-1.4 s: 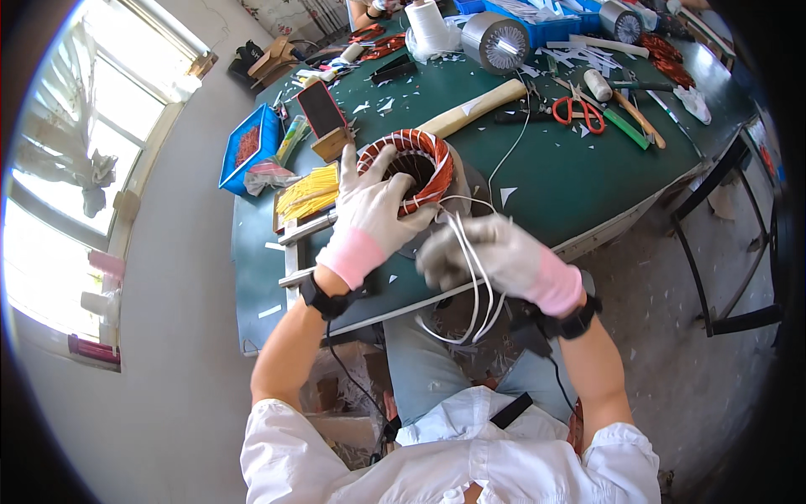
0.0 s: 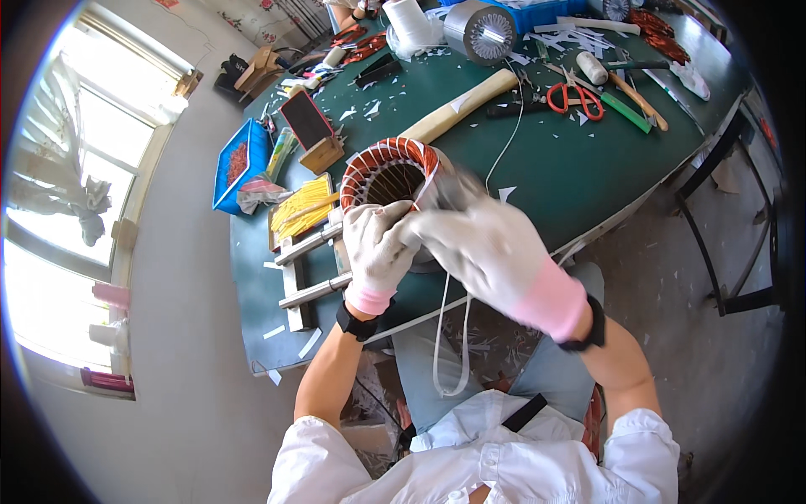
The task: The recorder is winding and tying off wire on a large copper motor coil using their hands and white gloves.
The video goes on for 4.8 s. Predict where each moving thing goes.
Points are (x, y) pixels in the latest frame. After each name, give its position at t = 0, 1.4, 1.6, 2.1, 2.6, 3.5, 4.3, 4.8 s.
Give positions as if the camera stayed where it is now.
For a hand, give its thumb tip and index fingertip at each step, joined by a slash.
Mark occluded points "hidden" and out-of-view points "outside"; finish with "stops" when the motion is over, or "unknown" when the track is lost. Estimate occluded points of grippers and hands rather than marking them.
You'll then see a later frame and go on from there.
white lacing cord: (443, 315) (451, 281) (438, 259) (507, 241) (464, 331) (461, 272) (419, 177) (519, 244)
left hand: (415, 235)/(414, 220) (414, 222)/(376, 155) (405, 206)/(355, 161) (409, 230)/(403, 211) (408, 230)/(406, 206) (408, 221)/(402, 204) (412, 212)/(364, 153) (411, 222)/(406, 201)
right hand: (431, 248)/(424, 247) (455, 292)/(428, 276) (402, 203)/(379, 171) (616, 247)/(608, 236) (417, 261)/(403, 252) (479, 235)/(466, 209) (417, 206)/(402, 193) (640, 257)/(636, 243)

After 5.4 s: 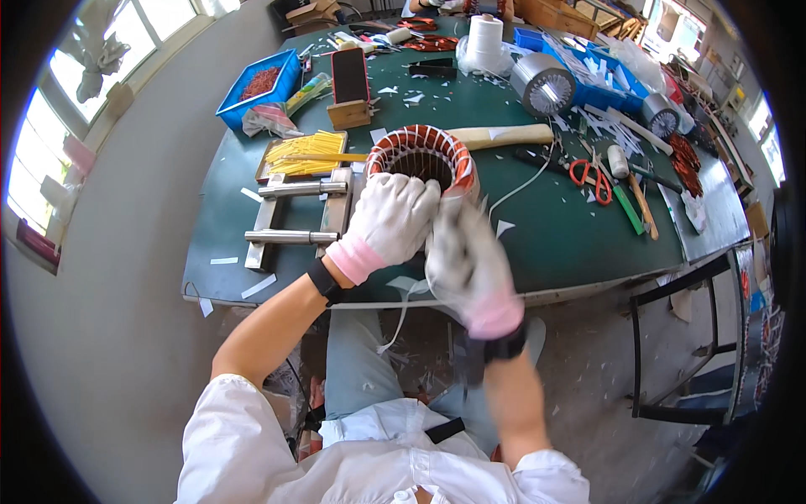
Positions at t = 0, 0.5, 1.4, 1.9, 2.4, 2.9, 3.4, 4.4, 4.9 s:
motor stator with copper windings: (422, 176) (430, 182) (439, 178) (431, 178) (431, 182) (422, 182) (414, 176) (432, 181) (422, 177)
white lacing cord: (408, 300) (518, 243) (456, 256) (496, 253) (507, 265) (452, 229) (440, 301) (490, 285) (440, 213)
left hand: (430, 218)/(433, 197) (433, 213)/(436, 192) (431, 209)/(435, 188) (422, 210)/(420, 155) (440, 220)/(448, 189) (421, 218)/(435, 208) (415, 224)/(422, 189) (425, 215)/(432, 184) (416, 217)/(422, 178)
right hand: (466, 227)/(449, 233) (545, 222)/(540, 207) (460, 232)/(436, 223) (484, 201)/(463, 154) (577, 322)/(565, 313) (474, 259)/(492, 233) (444, 235)/(429, 237) (444, 238)/(468, 202) (442, 197)/(428, 186)

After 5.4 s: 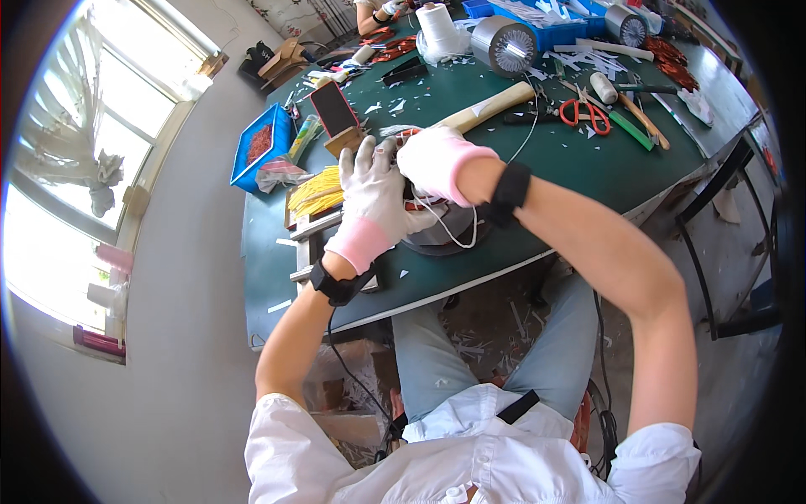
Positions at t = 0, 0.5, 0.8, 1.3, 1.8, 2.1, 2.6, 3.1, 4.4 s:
motor stator with copper windings: (413, 184) (413, 187) (422, 190) (423, 183) (420, 181) (422, 181) (423, 183) (431, 181) (419, 176)
white lacing cord: (453, 237) (455, 229) (406, 159) (513, 255) (464, 289) (463, 273) (488, 219) (449, 232) (449, 201)
left hand: (433, 209)/(401, 159) (447, 209)/(396, 178) (444, 211)/(408, 183) (428, 216)/(427, 201) (428, 220)/(427, 214) (422, 226)/(422, 214) (430, 211)/(426, 196) (426, 212)/(421, 177) (424, 218)/(422, 191)
right hand: (424, 184)/(422, 169) (417, 180)/(425, 176) (393, 137)/(392, 133) (619, 281)/(611, 277) (459, 231)/(447, 228) (471, 209)/(462, 221) (521, 196)/(514, 179) (464, 239)/(464, 209) (444, 221)/(430, 212)

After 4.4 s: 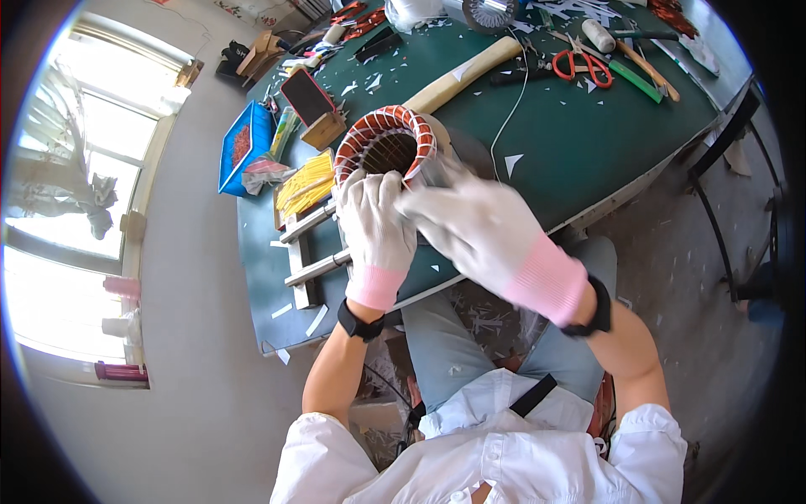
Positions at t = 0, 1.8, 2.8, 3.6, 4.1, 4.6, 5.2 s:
white lacing cord: (422, 189) (458, 213) hidden (448, 211) (478, 192) (487, 190) (525, 179)
left hand: (407, 204)/(398, 176) (400, 195)/(393, 179) (417, 181)/(352, 140) (415, 192)/(407, 166) (424, 200)/(412, 176) (414, 193)/(407, 177) (422, 197)/(413, 183)
right hand: (418, 214)/(402, 205) (490, 175)/(480, 155) (392, 168)/(384, 154) (438, 219)/(425, 221) (450, 120)/(443, 142) (495, 158)/(485, 150) (596, 160)/(577, 150)

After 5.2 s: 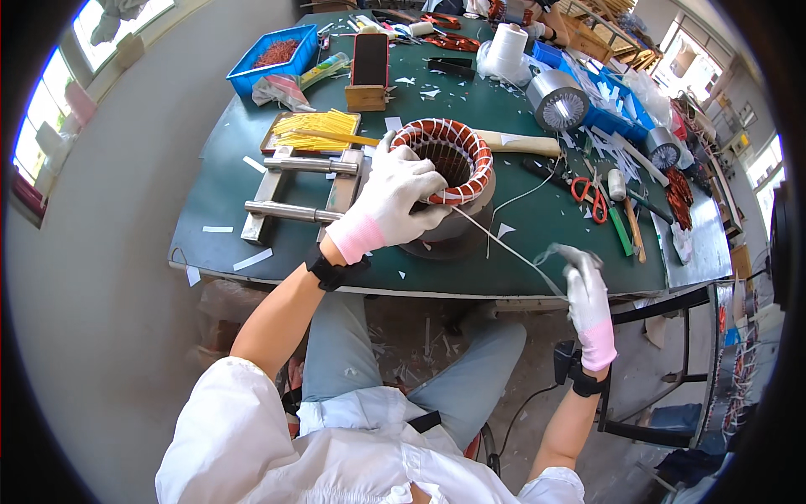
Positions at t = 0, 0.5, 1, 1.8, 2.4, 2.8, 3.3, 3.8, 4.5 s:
white lacing cord: (510, 249) (477, 223) (475, 234) (432, 276) (460, 233) (458, 231) (446, 232) (475, 257) (475, 257)
right hand: (574, 267)/(563, 252) (500, 210)/(508, 211) (499, 205)/(499, 195) (371, 370)/(361, 357) (494, 218)/(490, 213) (487, 225)/(484, 218) (464, 212)/(458, 199) (616, 369)/(622, 357) (622, 285)/(625, 283)

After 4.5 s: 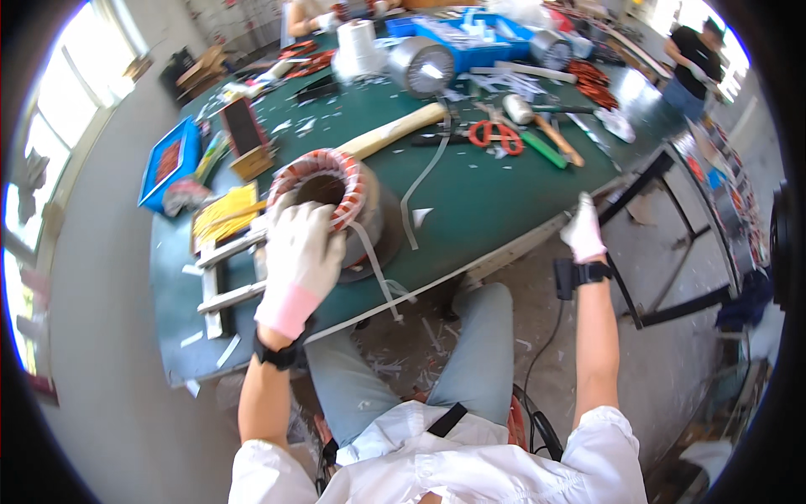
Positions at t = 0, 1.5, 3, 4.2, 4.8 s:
white lacing cord: (375, 267) (422, 194) (411, 264) (416, 268) hidden
small green thread snips: hidden (444, 109) (369, 219) (370, 224) (381, 218)
left hand: (332, 236)/(329, 215) (366, 228)/(372, 216) (371, 247)/(387, 230) (374, 255)/(389, 241) (384, 363)/(384, 343)
right hand: (570, 196)/(573, 192) (442, 121)/(444, 110) (362, 237)/(355, 209) (360, 234)/(358, 209) (370, 228)/(371, 209)

